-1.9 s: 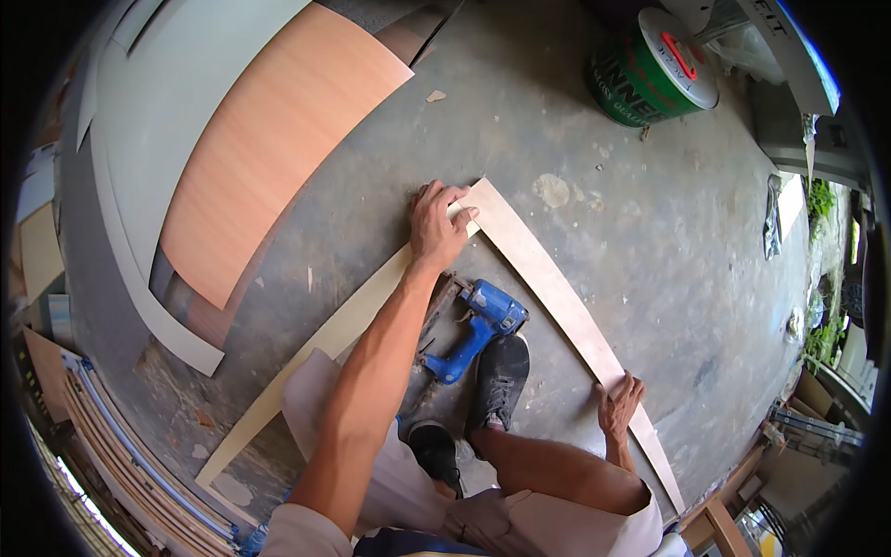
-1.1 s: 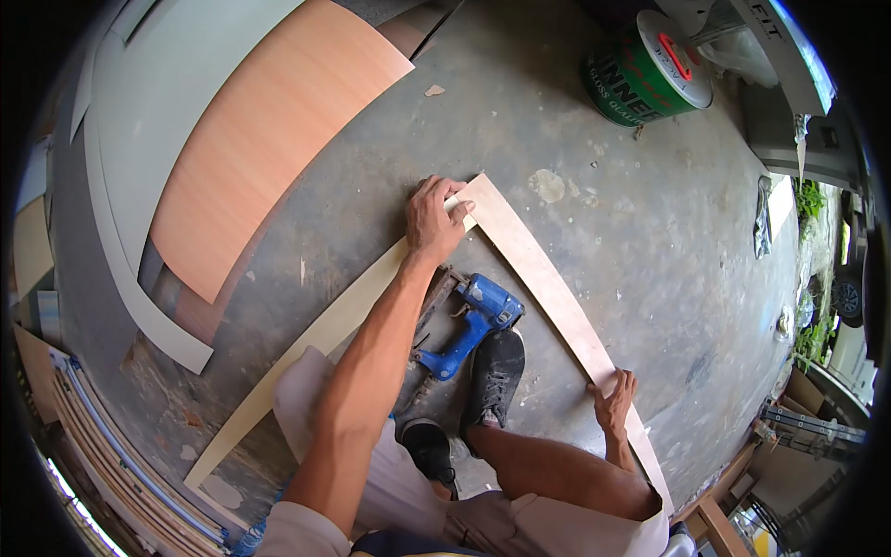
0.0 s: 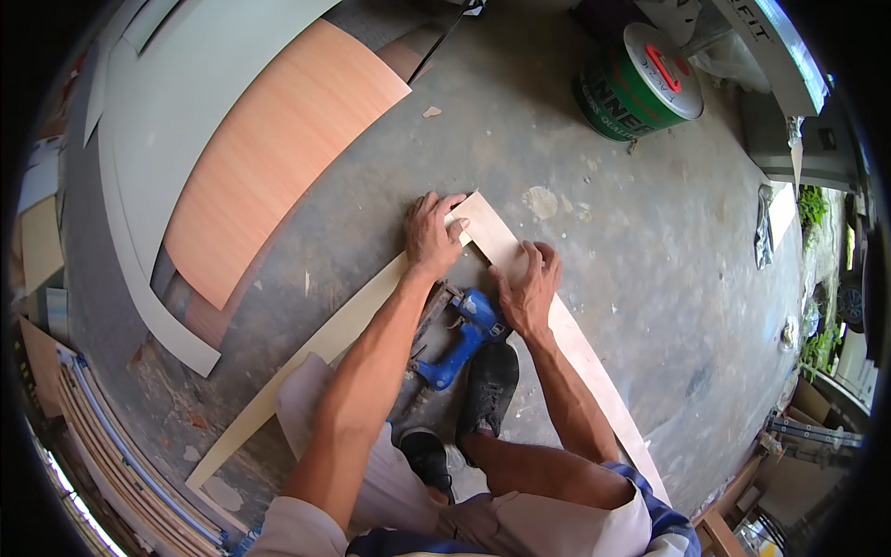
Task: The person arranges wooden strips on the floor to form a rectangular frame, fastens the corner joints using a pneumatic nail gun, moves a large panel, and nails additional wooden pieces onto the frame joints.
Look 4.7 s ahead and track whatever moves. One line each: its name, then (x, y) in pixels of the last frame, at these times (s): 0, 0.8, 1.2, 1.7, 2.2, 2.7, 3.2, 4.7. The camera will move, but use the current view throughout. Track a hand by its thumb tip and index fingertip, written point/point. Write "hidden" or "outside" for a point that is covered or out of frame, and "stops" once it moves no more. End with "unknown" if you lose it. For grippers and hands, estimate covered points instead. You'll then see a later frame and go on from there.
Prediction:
blue pneumatic nail gun: (459, 334) (459, 334) (459, 334) (459, 334) (459, 334) (459, 334) (459, 334) (531, 260)
left hand: (463, 220)/(461, 197) (453, 229)/(486, 200) (457, 228)/(485, 200) (484, 230)/(453, 182) (480, 226)/(454, 189) (475, 225)/(460, 197) (474, 227)/(478, 193) (467, 220)/(464, 192)
right hand: (500, 265)/(525, 246) (557, 340)/(580, 331) (557, 337)/(581, 329) (557, 336)/(582, 328) (554, 340)/(585, 326) (549, 343)/(582, 323) (487, 364)/(499, 386) (524, 289)/(549, 294)

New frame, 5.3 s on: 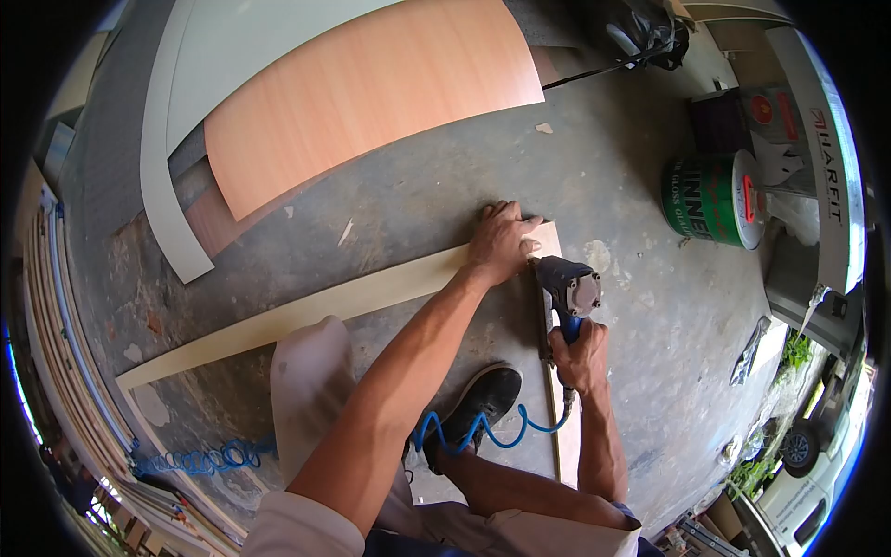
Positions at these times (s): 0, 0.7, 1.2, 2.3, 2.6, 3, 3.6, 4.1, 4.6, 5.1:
blue pneumatic nail gun: (567, 304) (564, 302) (563, 302) (580, 295) (568, 278) (564, 272) (572, 285) (562, 284) (564, 282) (568, 290)
left hand: (537, 244)/(538, 218) (535, 245)/(538, 223) (536, 245)/(539, 223) (515, 271)/(515, 224) stops
right hand: (554, 332)/(571, 341) (550, 332)/(568, 336) (553, 334)/(567, 329) (571, 322)/(572, 327) (561, 306)/(567, 306) (559, 301)/(566, 304) (562, 315)/(570, 320) (553, 312)/(569, 321) (556, 312)/(569, 320) (558, 321)/(573, 332)

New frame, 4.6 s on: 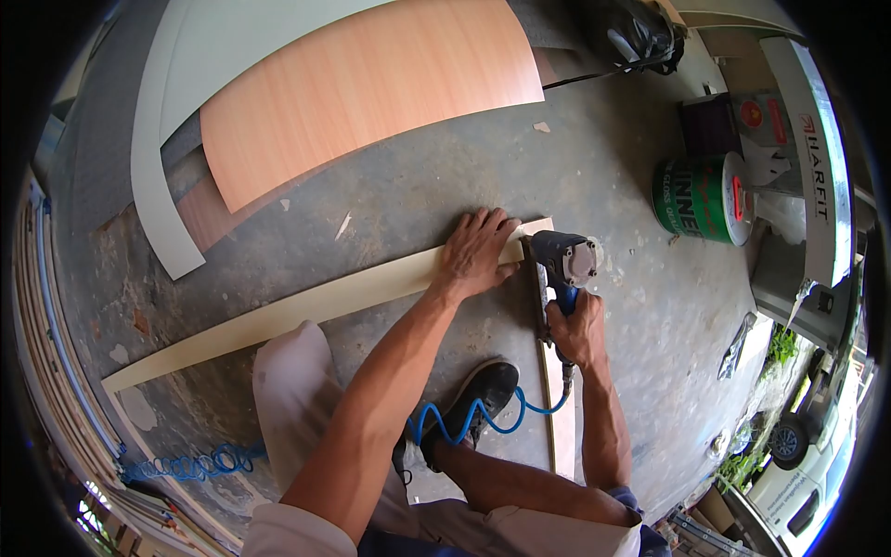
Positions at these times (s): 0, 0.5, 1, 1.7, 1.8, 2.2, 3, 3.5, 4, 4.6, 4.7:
blue pneumatic nail gun: (562, 276) (566, 284) (563, 282) (584, 318) (591, 325) (653, 350) hidden hidden outside outside outside
left hand: (511, 264)/(515, 222) (510, 265)/(513, 222) (511, 265)/(516, 222) (512, 265)/(515, 222) (511, 266)/(514, 218) (458, 356)/(428, 315) unknown
right hand: (555, 305)/(568, 313) (557, 314)/(571, 325) (554, 312)/(568, 318) (571, 341)/(568, 352) (577, 343)/(570, 354) (628, 378)/(625, 399) unknown

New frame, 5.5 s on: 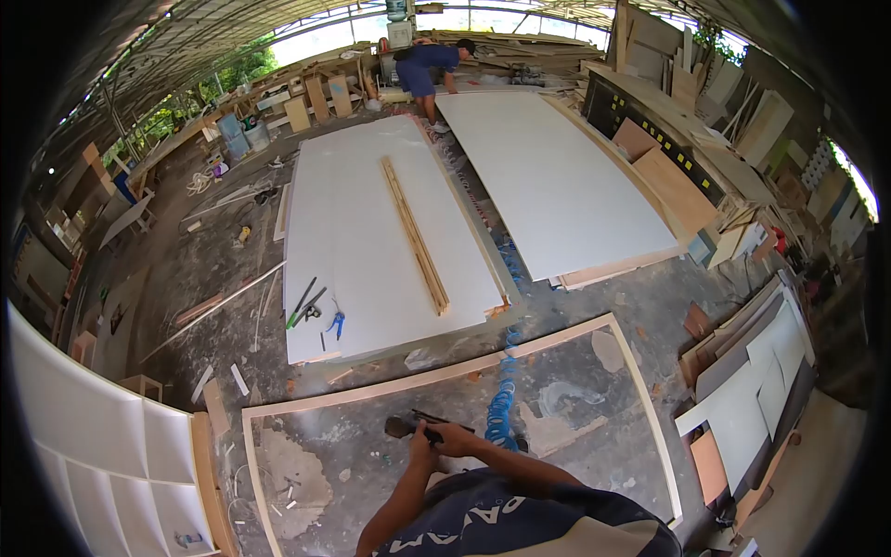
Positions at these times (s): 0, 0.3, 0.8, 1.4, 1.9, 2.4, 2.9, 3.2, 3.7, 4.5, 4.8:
blue pneumatic nail gun: (415, 429) (423, 440) (433, 424) (414, 427) (430, 416) stops
large white panel: (543, 178) (543, 178) (543, 178) (543, 178) (543, 178) (543, 178) (543, 178) (543, 178) (609, 215) stops
left hand: (421, 421)/(430, 424) (417, 431)/(419, 433) (418, 415)/(431, 419) (414, 420)/(413, 424) (446, 405)/(444, 410) (584, 327)/(581, 336) (597, 283)/(593, 293) (606, 266)/(603, 276) (610, 252)/(608, 252) (613, 253)/(609, 253) (604, 261)/(600, 261)
right hand: (434, 446)/(425, 434) (480, 444)/(478, 436) (523, 495)/(526, 492) (507, 493)/(511, 489) (562, 448)/(560, 448) (668, 376)/(660, 378) (659, 292)/(650, 297) (663, 263)/(655, 272) (659, 244)/(654, 246) (657, 245)/(654, 245) (652, 253)/(648, 254)

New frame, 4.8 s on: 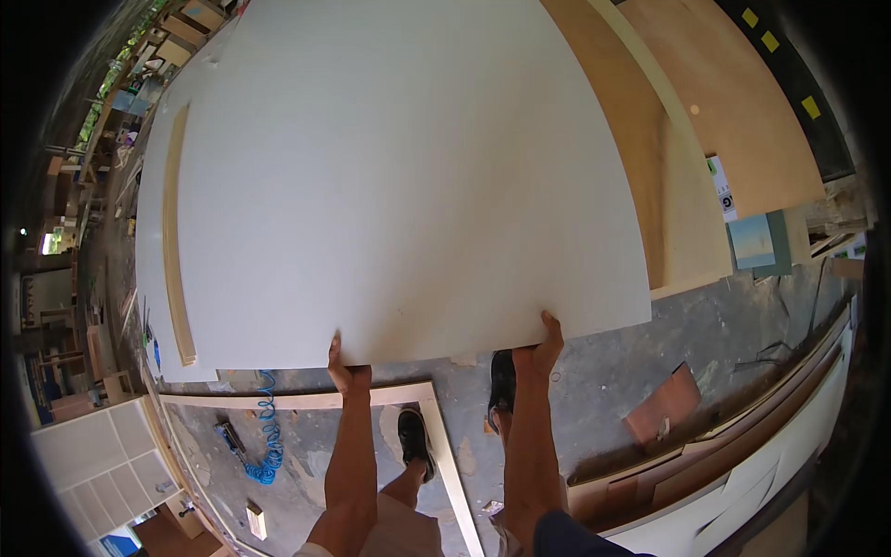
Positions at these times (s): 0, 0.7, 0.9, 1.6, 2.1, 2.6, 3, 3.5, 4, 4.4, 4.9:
large white panel: (404, 167) (389, 162) (397, 173) (402, 182) (394, 178) (423, 139) (417, 150) (431, 161) (420, 169) (407, 172) (412, 179)
tan plywood sheet: (640, 139) (640, 139) (640, 139) (640, 139) (640, 139) (640, 139) (640, 139) (701, 148) (696, 180) (685, 169) (679, 125)
left hand: (337, 340)/(340, 328) (308, 335)/(312, 324) (317, 343)/(321, 332) (374, 370)/(380, 355) (359, 380)/(364, 366) (355, 392)/(380, 367) (373, 383)/(389, 359) (378, 370)/(387, 348) (358, 366)/(365, 350) (342, 375)/(350, 359) (367, 382)/(374, 363)
right hand: (547, 314)/(547, 298) (519, 311)/(533, 295) (540, 314)/(549, 297) (608, 319)/(606, 301) (587, 333)/(587, 318) (672, 341)/(642, 330) (750, 272)/(753, 277) (731, 223)/(730, 237) (723, 245)/(725, 260) (716, 261)/(716, 284) (727, 250)/(725, 271)

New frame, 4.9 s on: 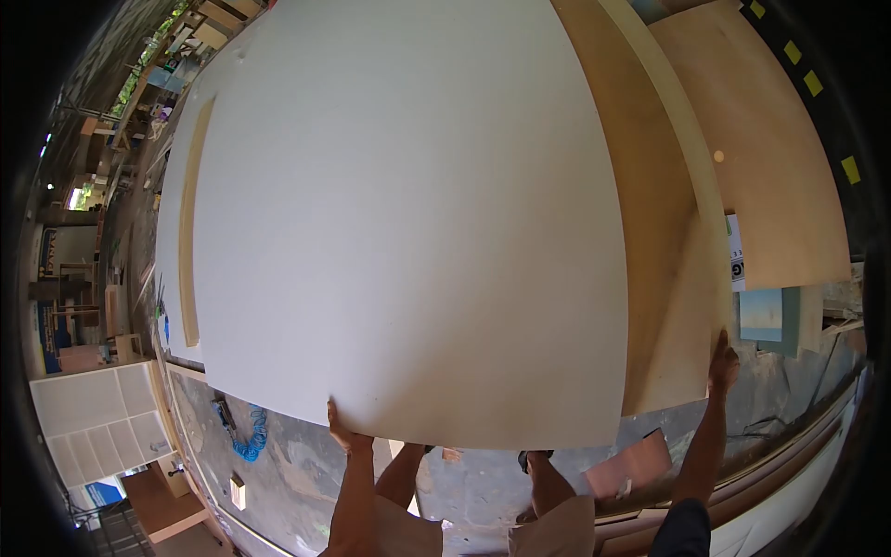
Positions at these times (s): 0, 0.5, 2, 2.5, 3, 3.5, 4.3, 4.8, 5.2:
large white panel: (404, 209) (415, 170) (435, 228) (449, 241) (452, 240) (460, 255) (451, 240) (452, 221) (452, 223)
tan plywood sheet: (661, 209) (680, 180) hidden hidden hidden hidden hidden (719, 244) (722, 249)
left hand: (328, 402)/(337, 387) (341, 419)/(363, 401) (331, 419)/(350, 395) (344, 413)/(353, 391) (347, 420)/(355, 401) (362, 437)/(371, 417) (380, 447)/(391, 426) (397, 443)/(408, 427) (377, 442)/(394, 423)
right hand: (723, 329)/(719, 348) (738, 383)/(738, 388) unknown

